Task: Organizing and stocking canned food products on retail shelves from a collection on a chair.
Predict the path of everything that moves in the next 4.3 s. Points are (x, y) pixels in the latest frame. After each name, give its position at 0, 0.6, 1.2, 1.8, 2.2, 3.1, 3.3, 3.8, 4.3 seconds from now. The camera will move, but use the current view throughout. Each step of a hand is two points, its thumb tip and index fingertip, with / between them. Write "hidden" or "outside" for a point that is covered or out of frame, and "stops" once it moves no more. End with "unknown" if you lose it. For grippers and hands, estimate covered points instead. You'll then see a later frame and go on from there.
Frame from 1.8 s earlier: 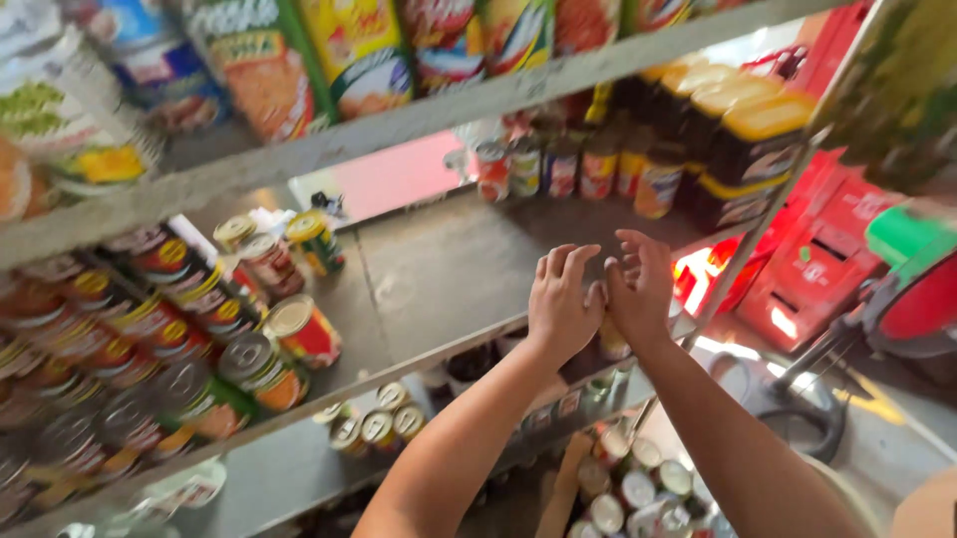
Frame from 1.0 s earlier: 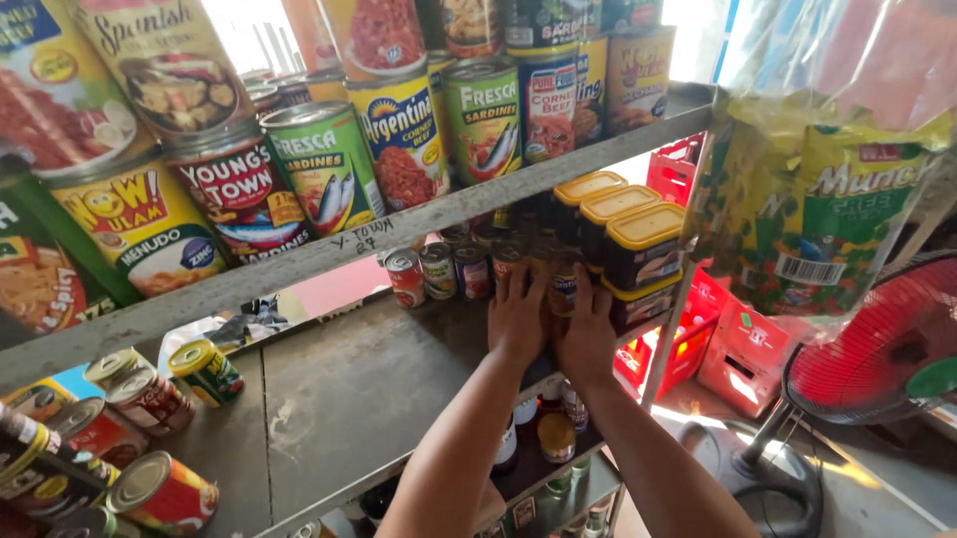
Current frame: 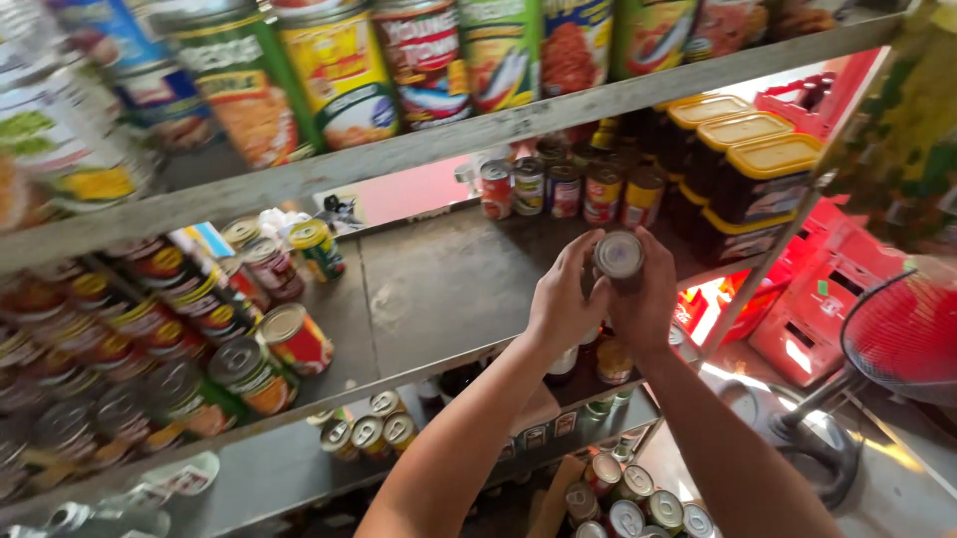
yellow-orange labeled can: (618, 259) (415, 434) (427, 428) (411, 420) (391, 433) hidden hidden hidden hidden
left hand: (607, 281)/(596, 232) (422, 460)/(408, 414) (421, 457)/(415, 408) (379, 459)/(397, 419) (372, 464)/(378, 427) (577, 257)/(574, 227) (590, 228)/(588, 197) (596, 166)/(600, 121) (607, 131)/(604, 113)
right hand: (606, 272)/(641, 231) (425, 455)/(440, 400) (428, 444)/(448, 407) (418, 441)/(435, 398) (403, 456)/(416, 406) (599, 234)/(608, 214) (595, 235)/(620, 205) (599, 222)/(616, 172) (609, 221)/(625, 171)

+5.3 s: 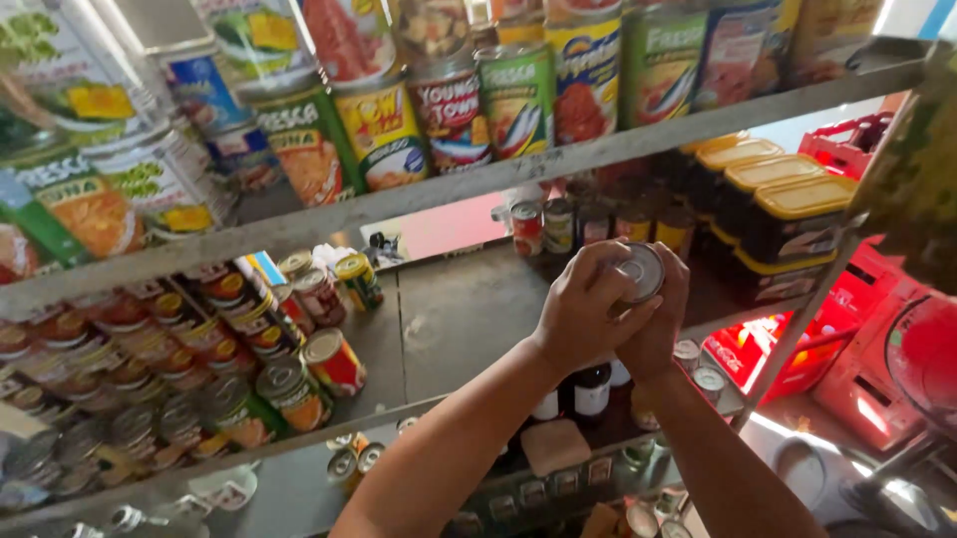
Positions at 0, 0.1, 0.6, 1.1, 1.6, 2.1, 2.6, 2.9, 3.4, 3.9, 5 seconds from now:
yellow-orange labeled can: hidden (405, 435) (405, 435) (414, 445) (419, 452) (402, 451) (374, 449) hidden hidden hidden hidden
dark can with silver pull-tab lid: (636, 273) (592, 320) (264, 466) (408, 450) (401, 448) (384, 452) stops
red and white labeled can: (526, 229) (526, 229) (526, 229) (526, 229) (526, 229) (526, 229) (526, 229) (526, 229) (523, 211) (528, 204) (577, 301)
left hand: (653, 303)/(624, 291) (632, 344)/(598, 331) (452, 490)/(435, 464) (457, 473)/(450, 426) (412, 477)/(418, 442) (412, 481)/(406, 441) (536, 385)/(536, 345) (554, 299)/(541, 259) (543, 253)/(530, 208) (545, 225)/(530, 185) (593, 315)/(568, 277)
right hand: (606, 291)/(653, 255) (585, 321)/(638, 282) (451, 484)/(477, 434) (464, 478)/(492, 442) (449, 477)/(479, 443) (434, 489)/(467, 446) (559, 350)/(557, 335) (593, 299)/(596, 266) (578, 282)/(583, 242) (581, 273)/(592, 228) (562, 328)/(576, 285)

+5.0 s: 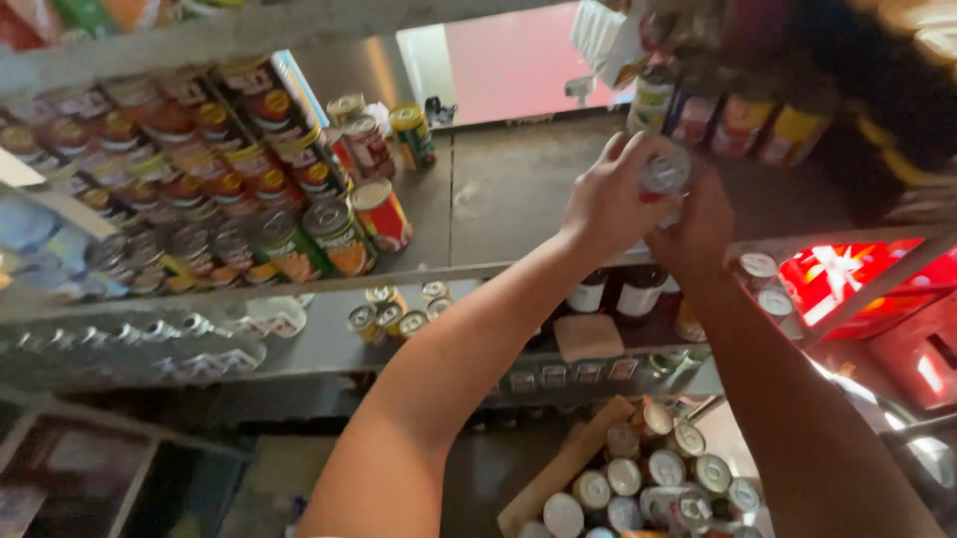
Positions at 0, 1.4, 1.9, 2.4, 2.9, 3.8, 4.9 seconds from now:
red and white labeled can: (662, 173) (478, 318) (459, 332) (432, 299) stops
white and green labeled can: (650, 102) (650, 102) (650, 102) (650, 102) (619, 85) (626, 111) (608, 251)
left hand: (676, 194)/(657, 144) (441, 344)/(457, 314) (417, 351)/(435, 318) (547, 284)/(567, 257) (637, 121)/(632, 73) (639, 123)/(622, 96) (595, 277)/(582, 229)
right hand: (630, 213)/(659, 162) (474, 335)/(503, 313) (463, 357)/(490, 320) (578, 251)/(579, 234) (650, 131)/(664, 86) (648, 132)/(663, 91) (576, 271)/(627, 219)

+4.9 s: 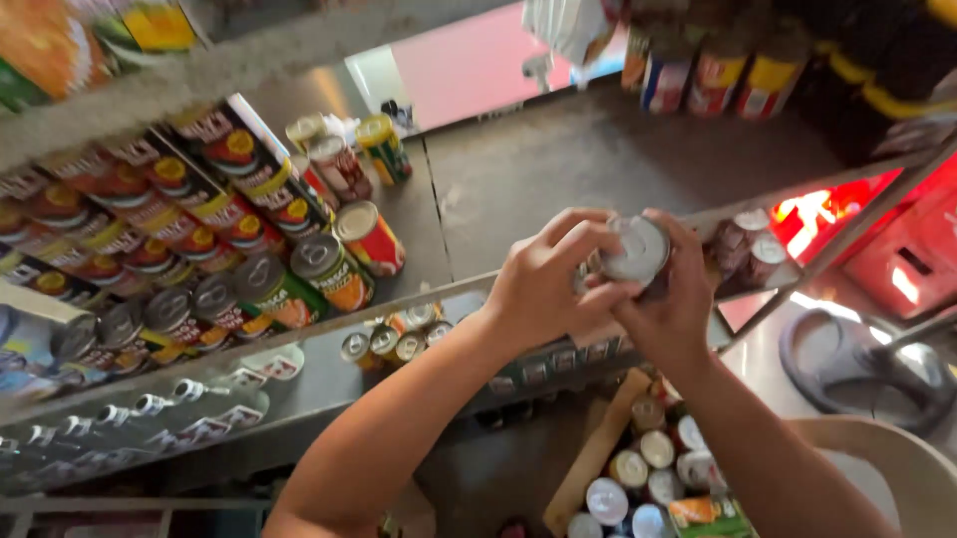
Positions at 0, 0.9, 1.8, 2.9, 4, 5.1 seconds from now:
red and white labeled can: (440, 335) (440, 335) (421, 334) hidden hidden (381, 292)
white and green labeled can: (631, 251) (495, 331) (461, 334) hidden hidden (445, 304)
blue and red labeled can: (665, 76) (665, 76) (665, 76) (665, 76) (654, 79) (550, 349)
left hand: (631, 290)/(610, 242) (477, 345)/(484, 312) (422, 357)/(436, 325) (653, 131)/(646, 75) (671, 82)/(642, 72) (564, 371)/(541, 338)
right hand: (606, 284)/(651, 218) (492, 350)/(512, 311) (460, 361)/(490, 321) (680, 116)/(688, 89) (675, 112)/(698, 54) (546, 376)/(561, 323)

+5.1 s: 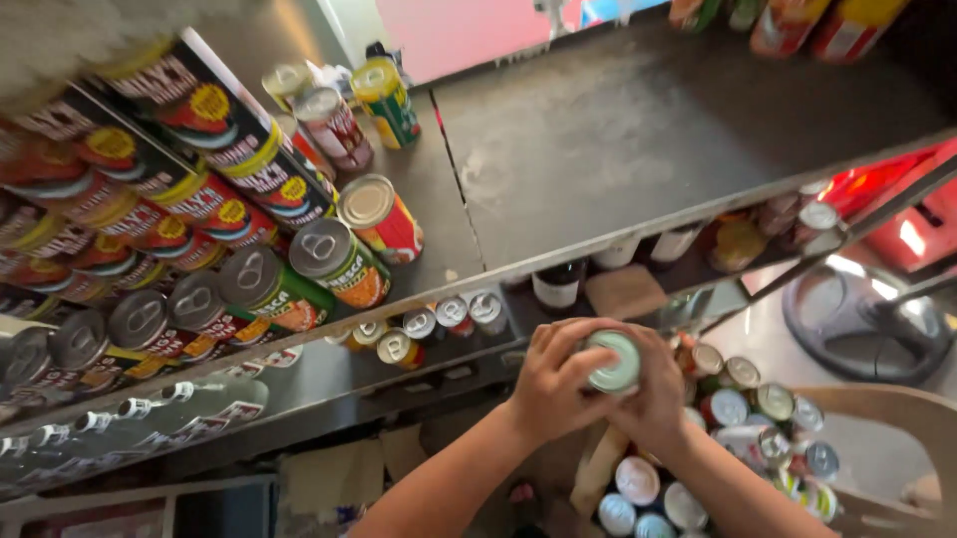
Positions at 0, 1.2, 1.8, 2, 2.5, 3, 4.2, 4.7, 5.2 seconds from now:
blue and red labeled can: (610, 362) (481, 322) hidden hidden hidden hidden (466, 320) stops
orange and red 555 can: (785, 27) (785, 27) (785, 27) (785, 27) (778, 9) (776, 39) (580, 354) (508, 325) (484, 321)
left hand: (626, 386)/(606, 355) (441, 344)/(447, 314) (729, 172)/(777, 119) (726, 74)/(740, 16) (747, 59)/outside (754, 48)/(740, 25) (601, 378)/(571, 331) (489, 337)/(491, 303) (470, 338)/(467, 305)
right hand: (596, 385)/(616, 328) (480, 346)/(513, 300) (759, 118)/(770, 87) (774, 67)/(798, 28) (772, 68)/(801, 8) (776, 69)/(799, 2) (566, 378)/(601, 316) (498, 342)/(521, 303) (477, 337)/(499, 300)

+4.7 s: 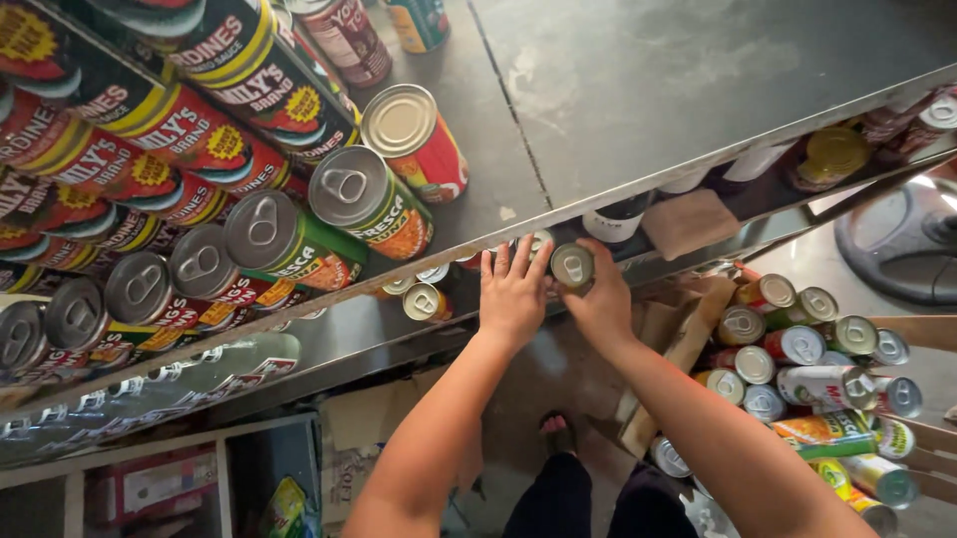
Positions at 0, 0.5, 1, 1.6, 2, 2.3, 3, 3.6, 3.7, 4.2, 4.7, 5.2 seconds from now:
orange and red 555 can: (571, 267) (540, 262) (511, 267) (528, 263) (528, 263) (528, 263) (528, 263) (528, 263) (528, 263) (528, 263) (528, 263) hidden
green Fresca can: outside outside outside outside outside outside outside outside outside outside (634, 347) (559, 273)
left hand: (544, 278)/(547, 241) (521, 279)/(517, 243) (495, 286)/(489, 247) (763, 272)/(827, 219) outside outside outside outside outside outside (657, 381)/(636, 342) (533, 292)/(532, 245)
right hand: (556, 284)/(583, 241) (528, 277)/(553, 236) (512, 286)/(528, 238) (774, 230)/(825, 158) outside outside outside outside outside (882, 60)/outside (625, 342)/(633, 300) (539, 290)/(567, 252)

